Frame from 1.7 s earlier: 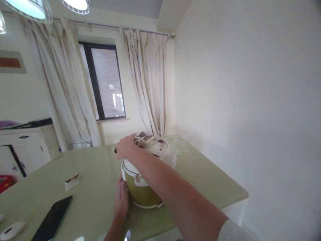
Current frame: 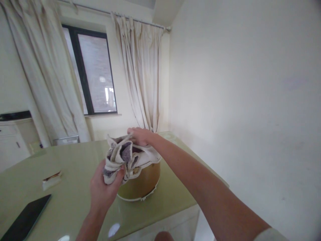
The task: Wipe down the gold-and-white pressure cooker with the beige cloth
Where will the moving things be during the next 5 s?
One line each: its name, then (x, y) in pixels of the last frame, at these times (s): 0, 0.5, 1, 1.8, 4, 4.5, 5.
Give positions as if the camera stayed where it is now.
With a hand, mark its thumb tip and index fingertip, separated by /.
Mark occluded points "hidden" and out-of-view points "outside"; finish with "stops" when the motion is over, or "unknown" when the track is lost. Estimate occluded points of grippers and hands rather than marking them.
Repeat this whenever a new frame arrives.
beige patterned cloth: (122, 158) (144, 164) (123, 154) (122, 146) (103, 163) (100, 162) (148, 159)
gold-and-white pressure cooker: (139, 171) (134, 168) (138, 169) (137, 167) (136, 161) stops
left hand: (124, 167)/(118, 159) (139, 163)/(138, 151) (123, 153)/(120, 149) (121, 142)/(118, 144) (119, 161)/(120, 158) (96, 158)/(94, 148) (145, 174)/(155, 162)
right hand: (127, 141)/(129, 137) (123, 137)/(128, 136) (123, 136)/(127, 132) (132, 134)/(129, 133) (123, 139)/(127, 135) stops

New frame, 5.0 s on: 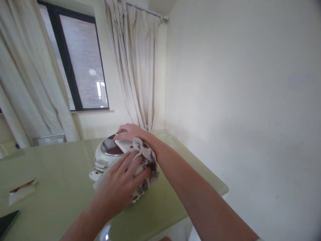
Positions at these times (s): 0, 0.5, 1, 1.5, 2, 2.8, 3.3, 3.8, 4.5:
beige patterned cloth: (142, 164) (143, 175) (155, 184) (96, 145) (135, 156) (107, 143) hidden hidden (128, 151)
left hand: (138, 182)/(149, 168) (161, 174)/(165, 170) (160, 185)/(164, 181) (99, 155)/(88, 143) (134, 156)/(133, 145) (111, 137)/(109, 136) unknown
right hand: (114, 139)/(117, 134) (113, 139)/(118, 134) (114, 140)/(117, 134) (114, 137)/(119, 135) (123, 128)/(122, 129) (122, 131)/(119, 132) (122, 129)/(119, 134) (122, 129)/(119, 134) (120, 128)/(121, 134)

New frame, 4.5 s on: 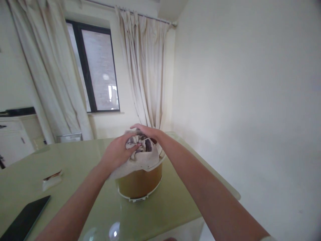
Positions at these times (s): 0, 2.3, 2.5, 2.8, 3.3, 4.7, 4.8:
beige patterned cloth: (139, 151) (151, 148) (151, 150) (138, 159) (137, 151) (111, 190) (114, 193)
left hand: (139, 143)/(137, 137) (156, 152)/(150, 138) (152, 155)/(151, 145) (133, 168)/(136, 155) (138, 154)/(135, 144) (109, 175)/(111, 175) (111, 181)/(112, 178)

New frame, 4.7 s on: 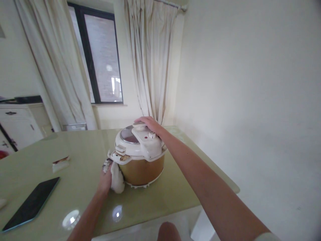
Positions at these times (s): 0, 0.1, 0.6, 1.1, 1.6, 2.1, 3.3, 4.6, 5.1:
beige patterned cloth: (115, 175) (117, 178) (146, 173) (183, 174) (167, 140) (150, 119) hidden (126, 182) (145, 152)
left hand: (113, 162)/(115, 162) (115, 167)/(115, 165) (150, 186)/(157, 172) (188, 190)/(183, 160) (143, 123)/(143, 122) (142, 123)/(143, 122) (148, 133)/(145, 121) (147, 130)/(145, 122) (145, 126)/(146, 123)
right hand: (140, 120)/(134, 124) (140, 120)/(134, 124) (155, 115)/(149, 117) (177, 186)/(182, 167) (163, 145)/(166, 141) (149, 122)/(149, 120) unknown

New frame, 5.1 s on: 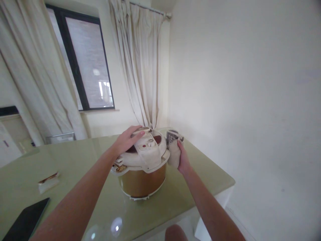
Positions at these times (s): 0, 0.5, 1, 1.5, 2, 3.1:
beige patterned cloth: (144, 157) (158, 128) (164, 137) (153, 124) (164, 132) (164, 135)

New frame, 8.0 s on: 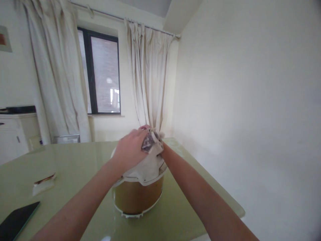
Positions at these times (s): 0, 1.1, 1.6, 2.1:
beige patterned cloth: (150, 151) (121, 160) (112, 150) hidden
left hand: (147, 144)/(145, 135) (123, 160)/(121, 152) (124, 140)/(121, 141) unknown

